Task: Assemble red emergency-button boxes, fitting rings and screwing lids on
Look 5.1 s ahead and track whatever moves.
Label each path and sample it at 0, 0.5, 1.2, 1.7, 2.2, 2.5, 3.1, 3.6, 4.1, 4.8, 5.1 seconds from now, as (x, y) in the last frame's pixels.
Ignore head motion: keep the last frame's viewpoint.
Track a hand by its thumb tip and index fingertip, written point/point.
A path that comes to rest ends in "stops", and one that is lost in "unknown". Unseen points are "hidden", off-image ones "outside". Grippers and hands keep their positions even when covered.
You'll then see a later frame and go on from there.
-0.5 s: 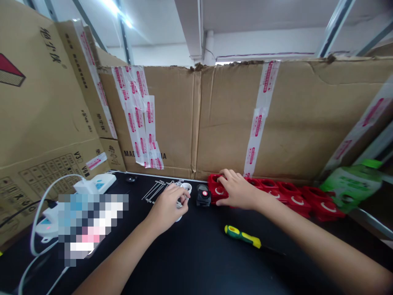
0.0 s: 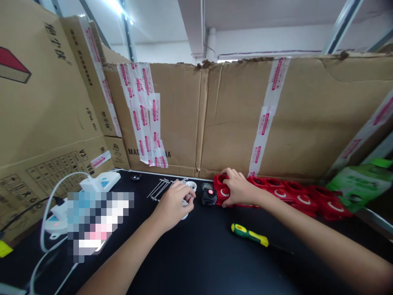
red box lid with round hole: (222, 187) (222, 185) (222, 183) (223, 187) (221, 187) (219, 187) (221, 187) (221, 179) (222, 200) (224, 250) (231, 236)
red box base with switch block: (222, 199) (223, 198) (223, 197) (223, 198) (221, 198) (219, 199) (220, 198) (220, 190) (220, 213) (220, 276) (219, 270)
left hand: (188, 198)/(195, 201) (189, 198)/(195, 202) (188, 199)/(194, 202) (188, 199)/(194, 202) (187, 199)/(194, 202) (188, 199)/(194, 202) (189, 199)/(194, 203) (193, 206)/(196, 207) (189, 198)/(195, 202) (212, 294)/(224, 231) (203, 294)/(213, 210)
right hand: (223, 206)/(223, 189) (224, 199)/(223, 190) (221, 197)/(223, 183) (225, 198)/(225, 187) (223, 197)/(218, 179) (227, 202)/(213, 174) (229, 201)/(215, 174) (230, 196)/(216, 166) unknown

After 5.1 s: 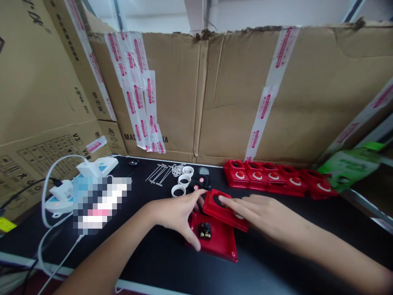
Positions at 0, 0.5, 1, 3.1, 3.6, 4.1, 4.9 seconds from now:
red box lid with round hole: (226, 211) (227, 203) (217, 254) (222, 257) (224, 263) (223, 266) (223, 268)
red box base with switch block: (213, 238) (216, 232) (214, 216) stops
white plastic ring: (179, 191) (179, 191) (179, 191) (214, 248) (216, 255) (217, 259) (218, 262)
left hand: (199, 258)/(209, 191) (194, 250)/(200, 208) (171, 232)/(182, 212) (199, 260)/(214, 259) (201, 272)/(213, 259) (203, 280)/(211, 246) (200, 277)/(211, 248)
right hand: (245, 212)/(221, 197) (250, 208)/(229, 201) (240, 264)/(214, 253) (235, 260)/(228, 234) (235, 266)/(226, 239) (221, 271)/(216, 245) (224, 272)/(211, 246)

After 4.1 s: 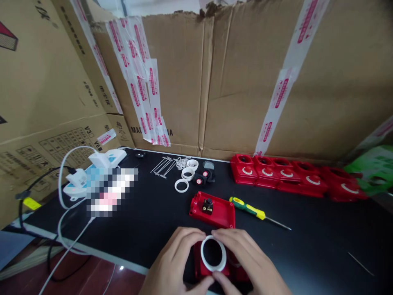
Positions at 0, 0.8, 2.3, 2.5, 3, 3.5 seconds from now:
left hand: (200, 270)/(208, 240) (197, 267)/(208, 242) (198, 263)/(208, 241) (197, 263)/(208, 240) (195, 264)/(208, 240) (195, 266)/(207, 239)

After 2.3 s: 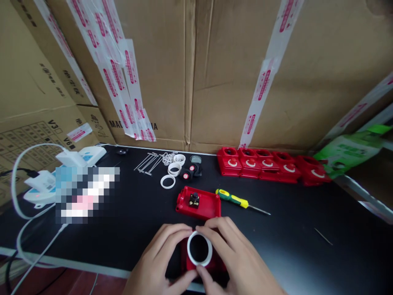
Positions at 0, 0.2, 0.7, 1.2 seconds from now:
right hand: (207, 262)/(194, 233) (205, 260)/(197, 233) (201, 259)/(197, 232) (197, 259)/(198, 230)

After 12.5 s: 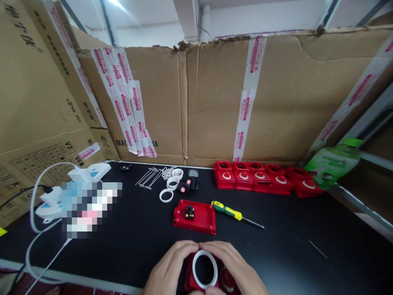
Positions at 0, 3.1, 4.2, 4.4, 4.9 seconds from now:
red box lid with round hole: (211, 275) hidden (319, 239) (314, 233) (317, 236)
white plastic ring: (204, 270) hidden (320, 233) (316, 227) (319, 231)
small black button part with pink dot: hidden hidden (169, 185) (167, 184) (184, 203)
left hand: (202, 289)/(198, 250) (178, 186)/(180, 188) (169, 186)/(170, 182) (167, 189)/(169, 184) (179, 202)/(184, 203)

